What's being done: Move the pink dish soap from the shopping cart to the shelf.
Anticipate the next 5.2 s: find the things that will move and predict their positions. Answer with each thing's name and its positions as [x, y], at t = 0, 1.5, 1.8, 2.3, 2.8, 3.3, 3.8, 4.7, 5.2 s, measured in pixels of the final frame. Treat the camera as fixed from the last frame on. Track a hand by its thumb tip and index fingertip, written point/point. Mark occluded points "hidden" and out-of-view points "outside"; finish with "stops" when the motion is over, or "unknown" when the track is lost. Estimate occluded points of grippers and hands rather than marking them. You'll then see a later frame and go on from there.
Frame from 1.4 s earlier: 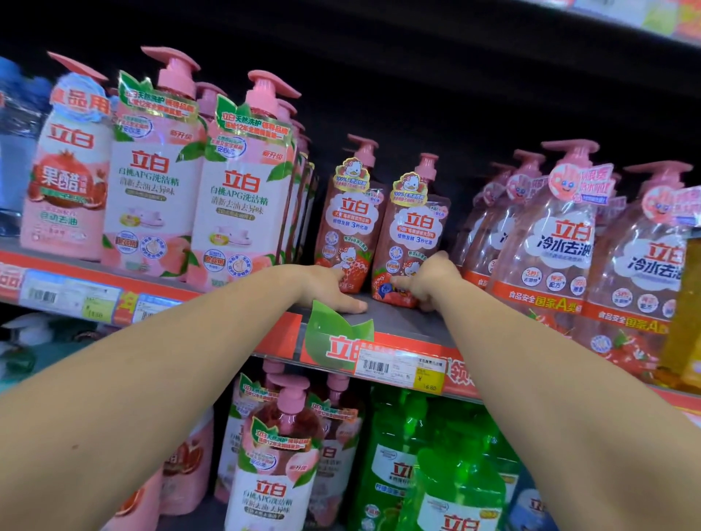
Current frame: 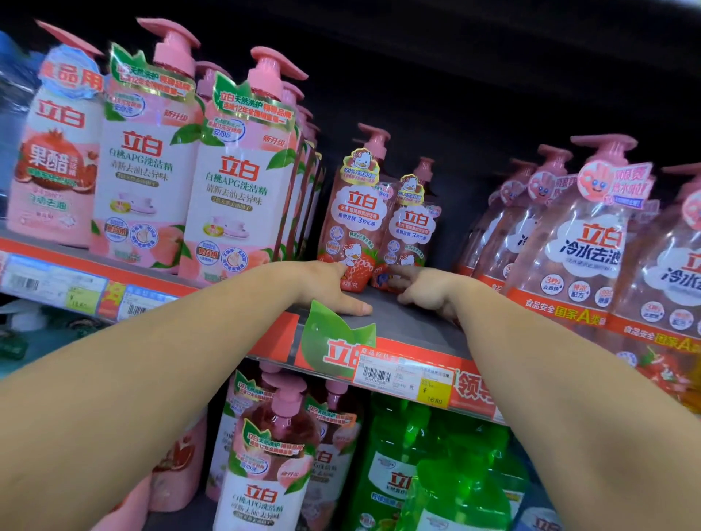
pink dish soap pump bottle: hidden hidden hidden hidden outside outside outside outside [529, 282]

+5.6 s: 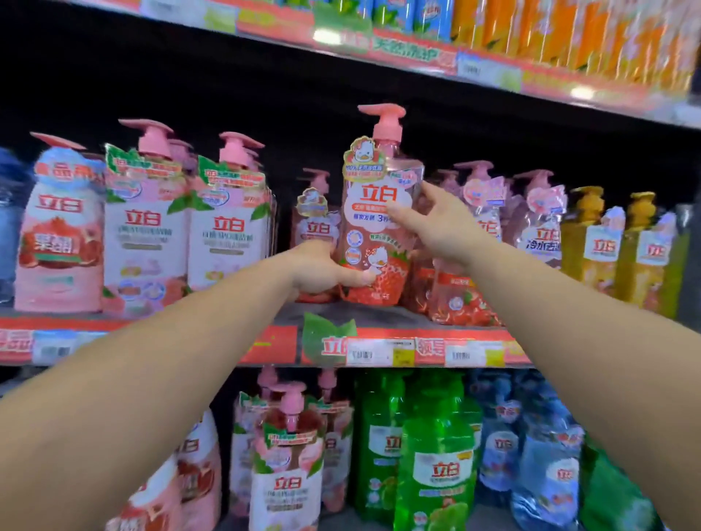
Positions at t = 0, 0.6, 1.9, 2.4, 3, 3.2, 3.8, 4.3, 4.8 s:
pink dish soap pump bottle: [378, 222] [369, 251] [365, 252] [370, 239] stops
left hand: [376, 278]/[361, 269] [366, 297]/[347, 295] [329, 305]/[320, 285] [310, 274]/[300, 267] unknown
right hand: [384, 203]/[392, 192] [358, 281]/[386, 248] [359, 274]/[387, 257] [319, 256]/[332, 237] unknown

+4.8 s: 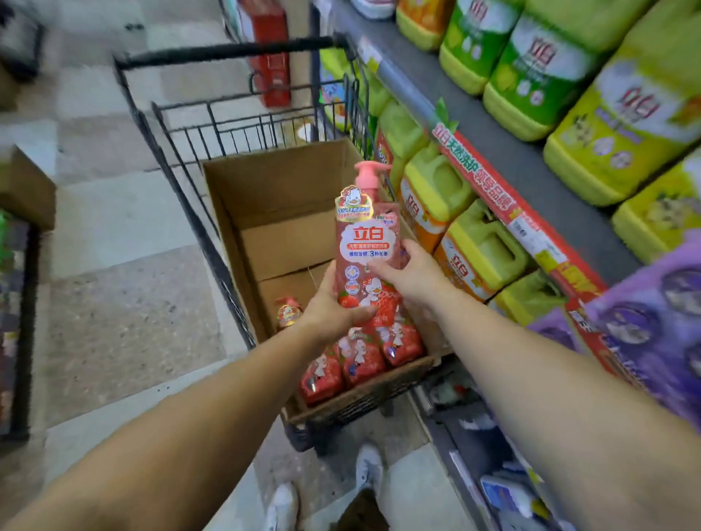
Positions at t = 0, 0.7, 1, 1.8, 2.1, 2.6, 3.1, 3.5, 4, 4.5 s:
pink dish soap pump bottle: [368, 257] outside hidden hidden hidden hidden hidden hidden hidden hidden
left hand: [377, 313]/[348, 264] outside unknown
right hand: [365, 263]/[383, 247] outside unknown

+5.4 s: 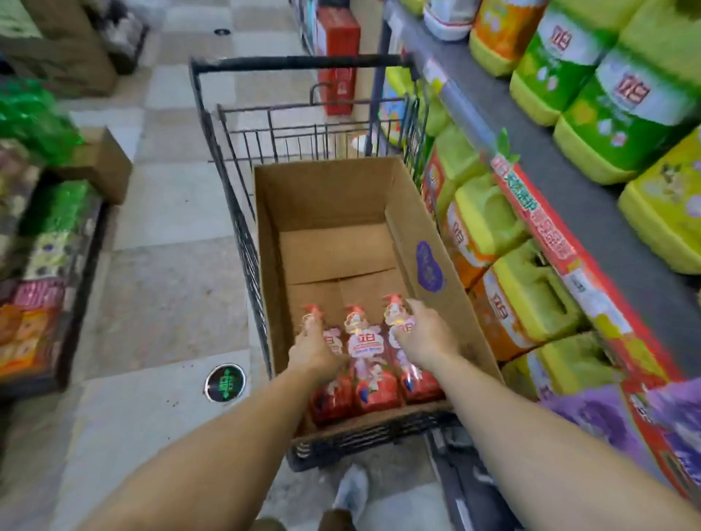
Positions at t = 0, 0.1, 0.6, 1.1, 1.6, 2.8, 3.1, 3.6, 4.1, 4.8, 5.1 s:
pink dish soap pump bottle: [328, 365] [328, 365] [322, 357] [325, 359] [357, 330] hidden hidden hidden hidden hidden hidden
left hand: [354, 353]/[317, 320] [356, 366]/[317, 345] [351, 383]/[302, 393] [355, 385]/[325, 389] [381, 369]/[353, 359] unknown
right hand: [395, 327]/[407, 301] [379, 336]/[392, 312] [324, 345]/[336, 323] [319, 341]/[333, 324] [357, 305]/[369, 293] unknown

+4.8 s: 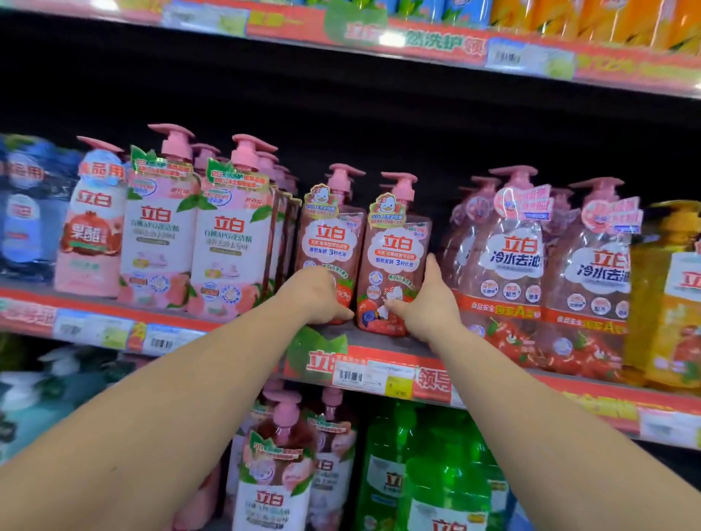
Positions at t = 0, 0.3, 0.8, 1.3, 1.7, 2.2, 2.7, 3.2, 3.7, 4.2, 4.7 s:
left hand: [354, 311]/[326, 309] [339, 310]/[322, 308] [304, 273]/[301, 263] outside outside outside outside outside outside outside outside
right hand: [389, 299]/[433, 252] [387, 299]/[428, 255] [340, 271]/[356, 233] outside outside outside outside outside outside outside outside

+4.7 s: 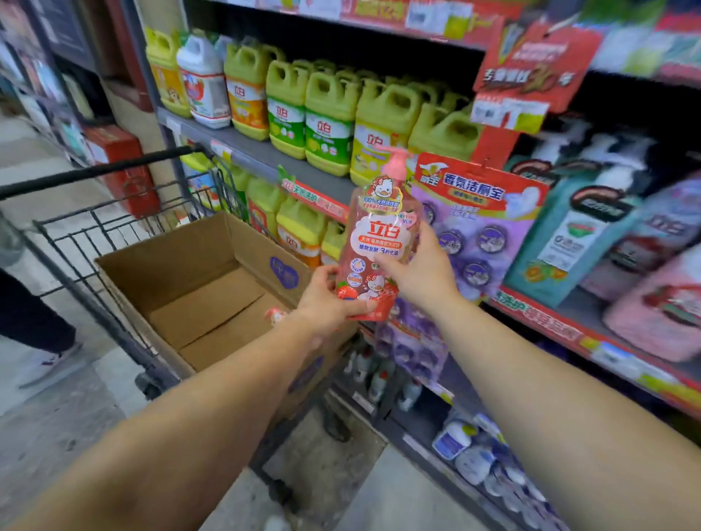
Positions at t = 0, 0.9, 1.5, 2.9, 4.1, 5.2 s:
pink dish soap pump bottle: [278, 319] [278, 319] [278, 319] [278, 319] [278, 319] [301, 329]

